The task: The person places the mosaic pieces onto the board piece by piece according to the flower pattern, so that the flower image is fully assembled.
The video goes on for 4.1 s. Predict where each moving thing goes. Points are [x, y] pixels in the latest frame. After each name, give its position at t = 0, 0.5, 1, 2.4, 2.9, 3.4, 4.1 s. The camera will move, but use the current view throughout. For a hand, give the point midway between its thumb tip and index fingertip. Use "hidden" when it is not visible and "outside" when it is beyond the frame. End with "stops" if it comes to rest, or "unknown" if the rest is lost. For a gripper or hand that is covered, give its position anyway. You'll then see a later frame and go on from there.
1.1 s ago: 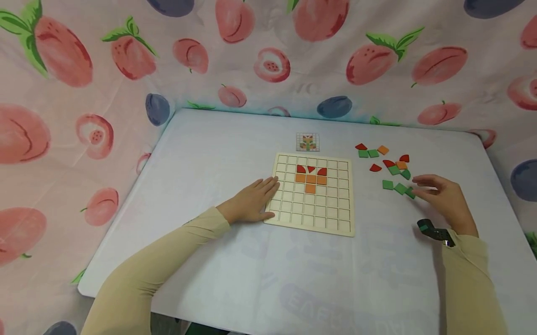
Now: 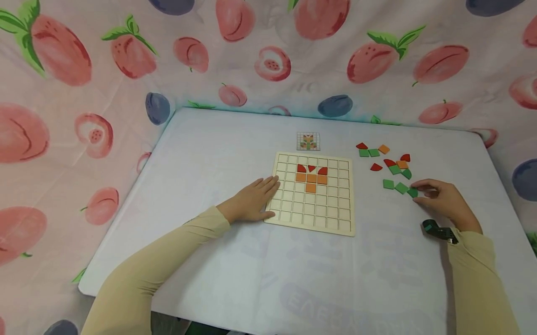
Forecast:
green quarter-circle mosaic piece: [413, 192] [409, 189] [391, 181] [323, 188] stops
right hand: [411, 193] [409, 190] [391, 183] [323, 190] stops

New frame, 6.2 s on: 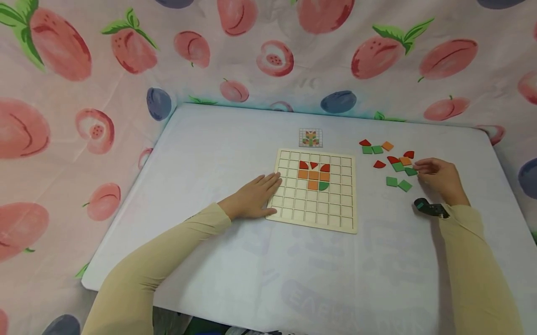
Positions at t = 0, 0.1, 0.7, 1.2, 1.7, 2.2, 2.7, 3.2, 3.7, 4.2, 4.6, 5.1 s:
green quarter-circle mosaic piece: [410, 171] [409, 171] [411, 172] [413, 173] [414, 173] [412, 172] [413, 172] [412, 172] [412, 172] [413, 172] [415, 170] [378, 165]
right hand: [415, 170] [413, 169] [412, 171] [411, 171] [411, 171] [412, 173] [413, 174] [414, 175] [412, 175] [414, 174] [414, 173] [380, 169]

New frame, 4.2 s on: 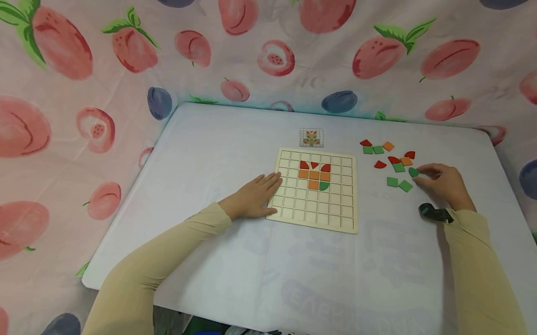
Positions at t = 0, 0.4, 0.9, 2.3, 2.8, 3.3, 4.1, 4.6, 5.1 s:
green quarter-circle mosaic piece: [414, 172] [416, 170] [379, 165] [305, 181] stops
right hand: [414, 174] [415, 173] [381, 169] [308, 182] stops

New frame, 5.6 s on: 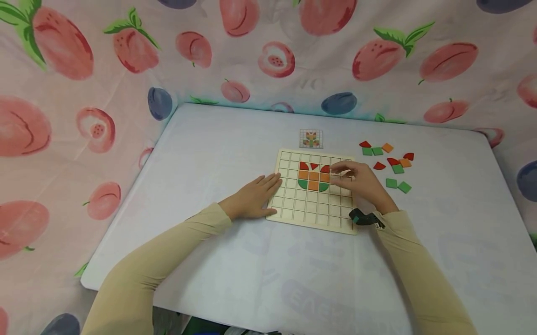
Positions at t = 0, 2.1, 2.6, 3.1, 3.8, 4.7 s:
green square mosaic piece: [404, 187] [404, 187] [405, 187] [405, 186] [405, 186] [337, 186]
right hand: [331, 176] [403, 187] [405, 188] [407, 188] [405, 187] [340, 187]

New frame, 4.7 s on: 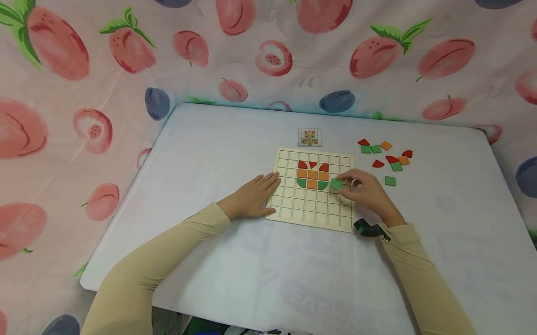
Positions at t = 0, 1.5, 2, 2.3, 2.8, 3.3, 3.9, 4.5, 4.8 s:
green square mosaic piece: [336, 184] [311, 194] stops
right hand: [339, 186] [314, 198] [315, 197] [316, 196] [333, 181] [380, 161] [379, 164] stops

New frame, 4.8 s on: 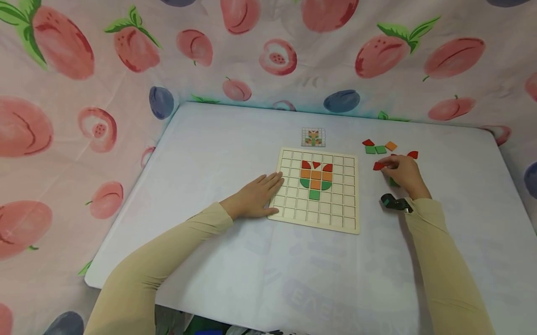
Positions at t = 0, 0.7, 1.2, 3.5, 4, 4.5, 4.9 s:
red quarter-circle mosaic piece: [378, 167] [378, 166] [380, 168] [380, 171] [370, 173] [347, 186] [335, 191]
right hand: [382, 167] [376, 167] [379, 169] [382, 173] [373, 175] [351, 186] [338, 193]

